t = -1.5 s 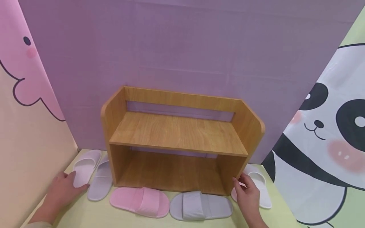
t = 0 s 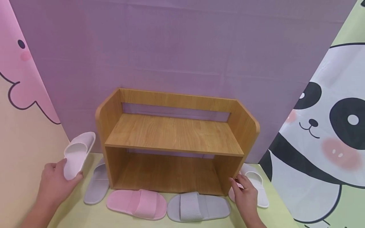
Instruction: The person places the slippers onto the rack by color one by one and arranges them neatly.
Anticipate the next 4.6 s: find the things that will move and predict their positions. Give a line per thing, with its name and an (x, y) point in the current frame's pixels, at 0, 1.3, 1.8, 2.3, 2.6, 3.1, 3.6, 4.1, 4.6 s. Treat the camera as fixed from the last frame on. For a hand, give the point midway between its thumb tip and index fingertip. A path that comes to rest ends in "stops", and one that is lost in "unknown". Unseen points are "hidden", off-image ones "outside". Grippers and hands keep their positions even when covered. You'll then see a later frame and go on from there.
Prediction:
white slipper: (78, 154) (76, 137) (74, 130) (71, 121) (69, 118) (74, 114) (88, 112) (107, 114) (122, 119)
left hand: (85, 165) (85, 152) (82, 147) (79, 140) (78, 137) (83, 134) (95, 132) (111, 131) (125, 133)

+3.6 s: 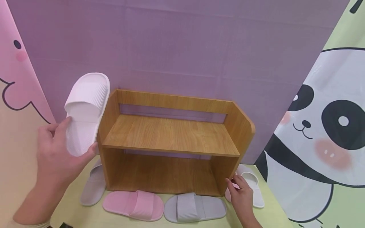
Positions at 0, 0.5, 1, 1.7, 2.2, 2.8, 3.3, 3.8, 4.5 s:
white slipper: (86, 113) (105, 114) (120, 120) (126, 125) (131, 130) (131, 130) (131, 130) (131, 129) (129, 131)
left hand: (93, 133) (109, 132) (122, 134) (129, 137) (136, 140) stops

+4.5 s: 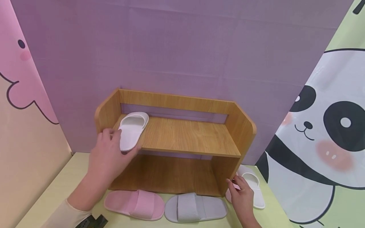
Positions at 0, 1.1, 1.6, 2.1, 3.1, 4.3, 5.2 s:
left hand: (138, 138) (113, 150) (115, 154) (116, 157) (118, 160) stops
right hand: (233, 175) (233, 175) (233, 174) (233, 174) (233, 175) (251, 179) (255, 188)

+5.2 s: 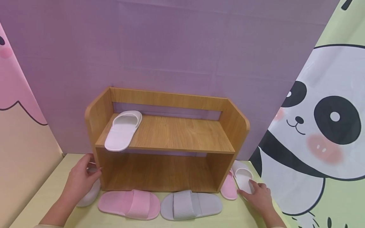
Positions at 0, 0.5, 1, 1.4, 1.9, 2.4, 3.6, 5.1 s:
white slipper: (244, 179) (244, 179) (244, 178) (248, 171) (253, 163) (258, 155) (267, 131) (226, 125)
right hand: (249, 183) (249, 185) (251, 183) (254, 178) (257, 172) (259, 165) (267, 146) (231, 141)

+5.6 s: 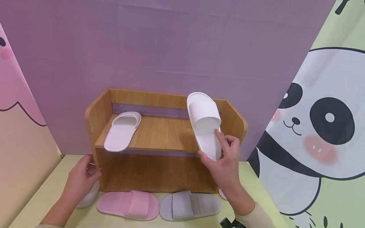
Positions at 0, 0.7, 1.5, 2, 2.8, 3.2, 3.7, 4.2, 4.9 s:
white slipper: (205, 125) (177, 127) (159, 128) (156, 129) (154, 129) (151, 130) (148, 132) stops
right hand: (213, 141) (188, 140) (169, 137) (165, 137) (160, 142) (155, 146) (152, 147) (154, 148) (168, 142)

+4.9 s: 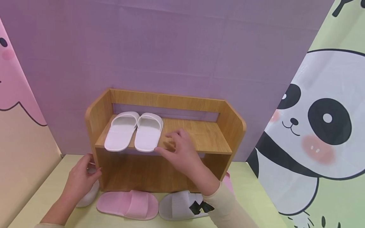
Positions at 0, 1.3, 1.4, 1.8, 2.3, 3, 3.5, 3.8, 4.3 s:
right hand: (168, 142) (212, 163) (215, 165) (222, 172) (229, 176) (232, 180) (228, 183) stops

